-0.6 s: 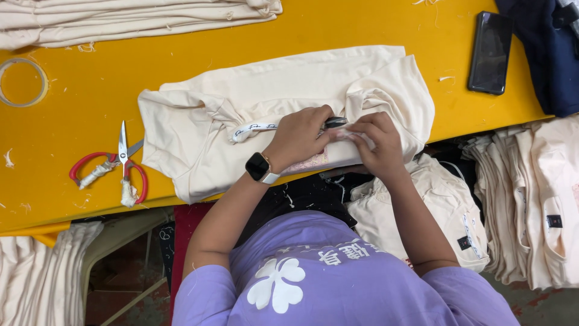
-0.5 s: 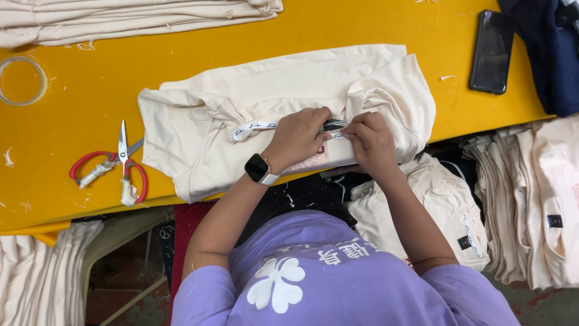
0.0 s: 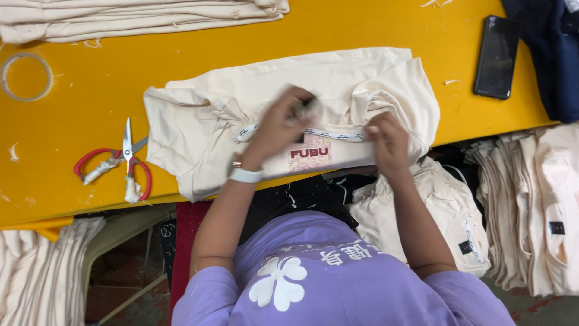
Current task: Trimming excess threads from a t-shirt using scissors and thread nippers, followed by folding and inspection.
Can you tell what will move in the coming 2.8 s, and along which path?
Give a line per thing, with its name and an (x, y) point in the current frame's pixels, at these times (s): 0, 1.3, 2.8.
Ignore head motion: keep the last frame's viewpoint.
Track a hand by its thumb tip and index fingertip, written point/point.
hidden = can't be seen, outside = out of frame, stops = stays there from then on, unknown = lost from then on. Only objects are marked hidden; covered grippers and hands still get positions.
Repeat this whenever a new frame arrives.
black thread nippers: (304, 106) (107, 128) (107, 128)
left hand: (306, 114)/(306, 94) (243, 148)/(232, 122) (282, 164)/(278, 123)
right hand: (367, 127)/(366, 135) (290, 103)/(282, 87) (347, 147)/(357, 149)

